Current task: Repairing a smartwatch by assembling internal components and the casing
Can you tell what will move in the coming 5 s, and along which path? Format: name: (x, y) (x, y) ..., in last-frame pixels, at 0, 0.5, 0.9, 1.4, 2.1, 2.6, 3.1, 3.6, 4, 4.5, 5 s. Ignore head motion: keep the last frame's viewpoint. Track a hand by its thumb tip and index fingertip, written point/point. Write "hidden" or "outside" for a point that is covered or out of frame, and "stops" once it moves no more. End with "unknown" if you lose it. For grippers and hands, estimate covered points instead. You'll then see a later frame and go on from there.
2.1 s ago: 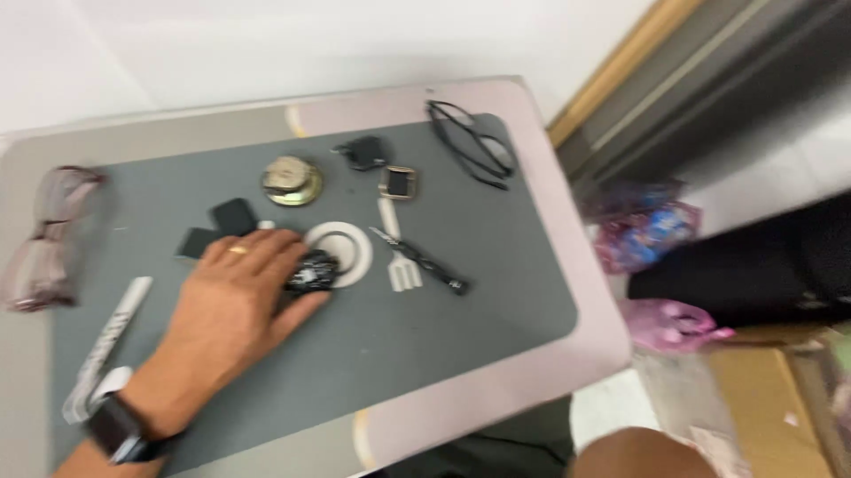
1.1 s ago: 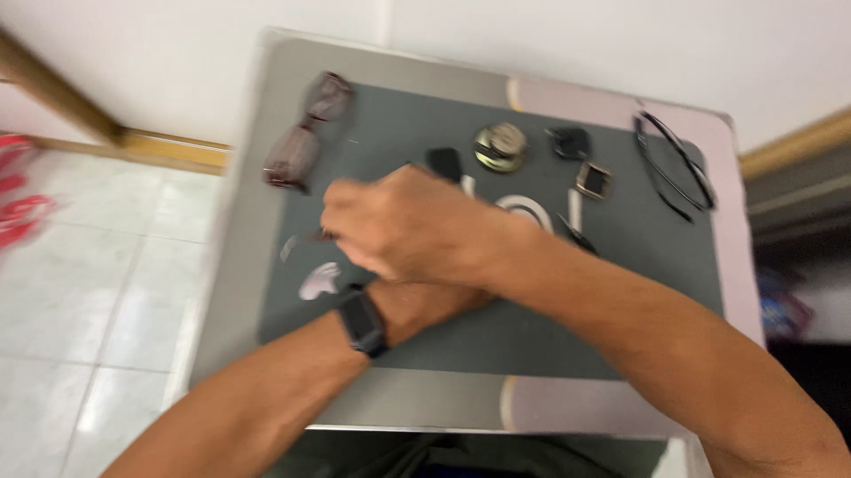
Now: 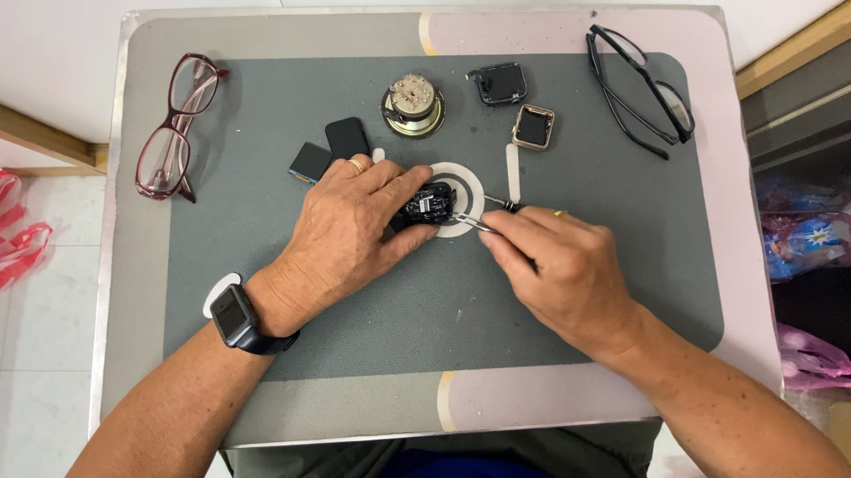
opened black smartwatch body: (431, 204) (434, 205) (438, 204) (439, 206) (442, 211) (422, 217) (417, 220) stops
curved metal tweezers: (495, 234) (474, 231) (469, 227) (464, 227) (466, 230) (463, 239) (468, 238) (450, 245) stops
left hand: (436, 226)/(428, 170) (436, 229)/(429, 167) (437, 229)/(433, 165) (440, 230)/(433, 166) (438, 243)/(443, 181) (429, 242)/(435, 184) (409, 234)/(430, 186) (406, 224)/(425, 192) stops
right hand: (487, 228)/(486, 219) (481, 227)/(479, 220) (479, 224)/(476, 218) (480, 224)/(477, 223) (484, 227)/(480, 227) (474, 243)/(469, 232) (476, 236)/(474, 231) (459, 245)/(461, 233) stops

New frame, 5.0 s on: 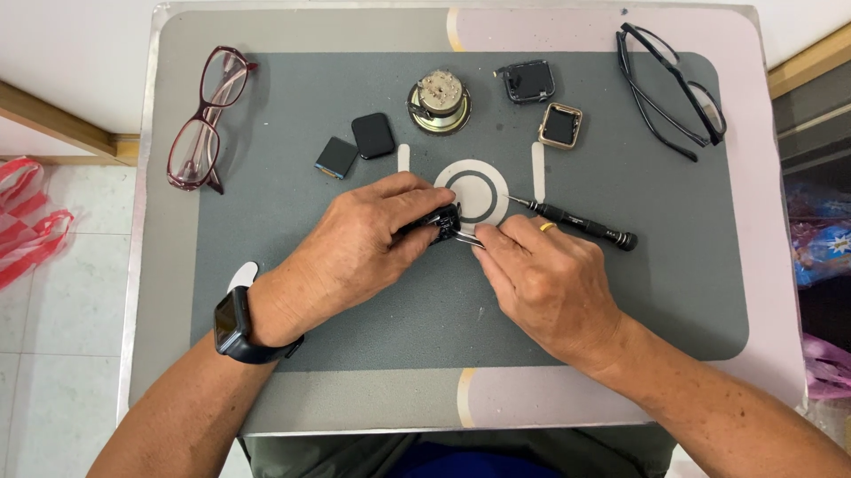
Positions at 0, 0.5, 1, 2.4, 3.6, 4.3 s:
opened black smartwatch body: (443, 223) (442, 223) (436, 226) (434, 234) (412, 239) (410, 239)
curved metal tweezers: (473, 242) (473, 241) (463, 244) (452, 254) (476, 119) (480, 119)
left hand: (436, 226)/(455, 193) (436, 227)/(455, 192) (433, 222)/(450, 197) (435, 229)/(458, 210) (421, 229)/(440, 213) (418, 231)/(434, 216)
right hand: (480, 239)/(480, 230) (482, 235)/(481, 232) (480, 235)/(481, 233) (473, 242)/(473, 242) (484, 108)/(479, 107) (483, 114)/(482, 102)

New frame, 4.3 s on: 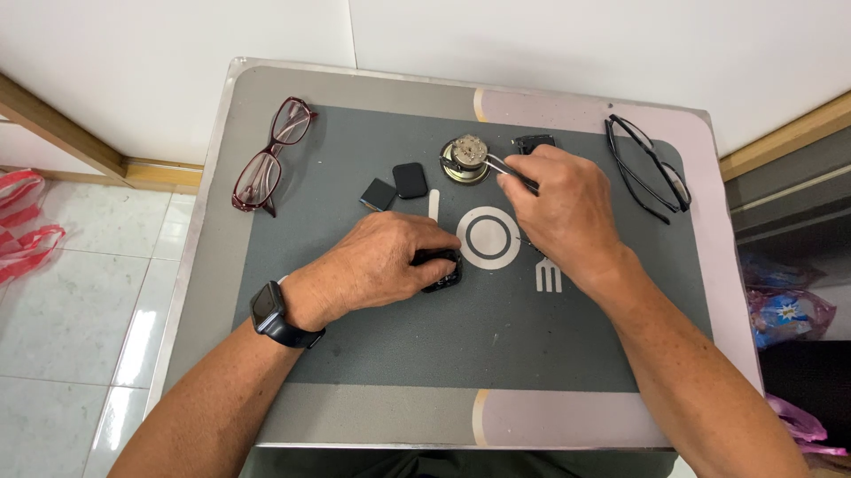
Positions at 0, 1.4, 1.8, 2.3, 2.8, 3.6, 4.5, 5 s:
curved metal tweezers: (517, 175) (647, 235) stops
black precision screwdriver: (576, 260) (576, 260) (584, 279) (606, 254) (506, 253) (503, 252) (501, 258) (496, 258)
left hand: (450, 261)/(462, 250) (454, 266)/(462, 230) (425, 291)/(447, 243) (431, 292)/(451, 245) (442, 299)/(458, 253) (442, 299)/(459, 254) (443, 300)/(454, 259) (441, 296)/(460, 253)
right hand: (506, 172)/(505, 163) (620, 268)/(638, 239) (615, 296)/(616, 285) (578, 239)/(589, 227) (494, 239)/(493, 234) (489, 240)/(491, 235) (479, 242)/(480, 239) (477, 241)/(476, 243)

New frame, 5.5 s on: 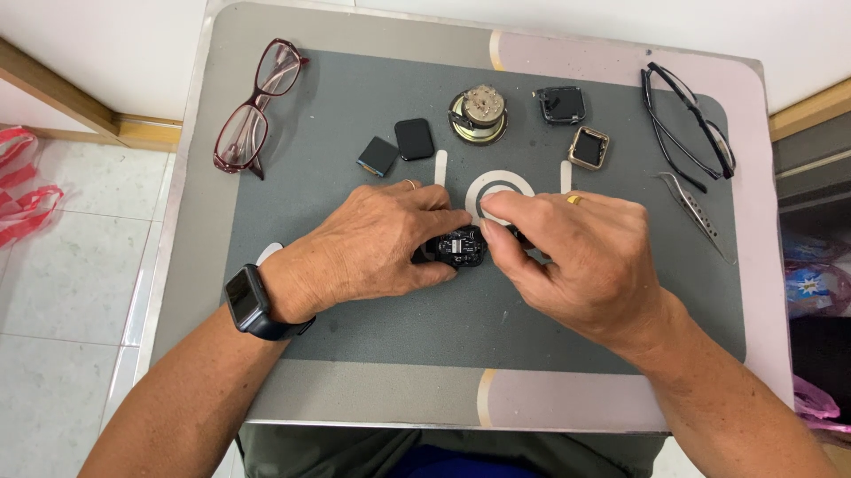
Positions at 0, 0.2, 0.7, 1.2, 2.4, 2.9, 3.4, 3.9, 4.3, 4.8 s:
black precision screwdriver: (519, 235) (519, 236) (493, 223) (469, 212) hidden hidden hidden hidden hidden hidden
left hand: (447, 272)/(469, 225) (446, 271)/(470, 225) (446, 268)/(442, 240) (445, 272)/(461, 228) (447, 268)/(453, 232) stops
right hand: (498, 208)/(495, 213) (496, 209)/(494, 212) (467, 199)/(448, 205) (475, 206)/(439, 182) (471, 205)/(427, 166) (466, 216)/(422, 179) (469, 210)/(430, 167) (466, 204)/(428, 168) (473, 199)/(432, 167) (480, 200)/(428, 164)

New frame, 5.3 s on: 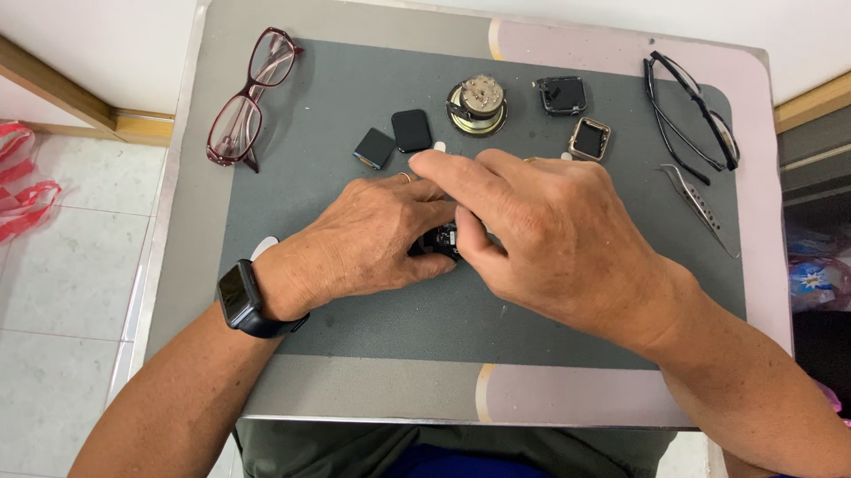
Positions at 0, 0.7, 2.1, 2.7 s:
right hand: (480, 195)/(426, 160) (464, 187)/(450, 159) (470, 188)/(435, 158) (462, 197)/(421, 169)

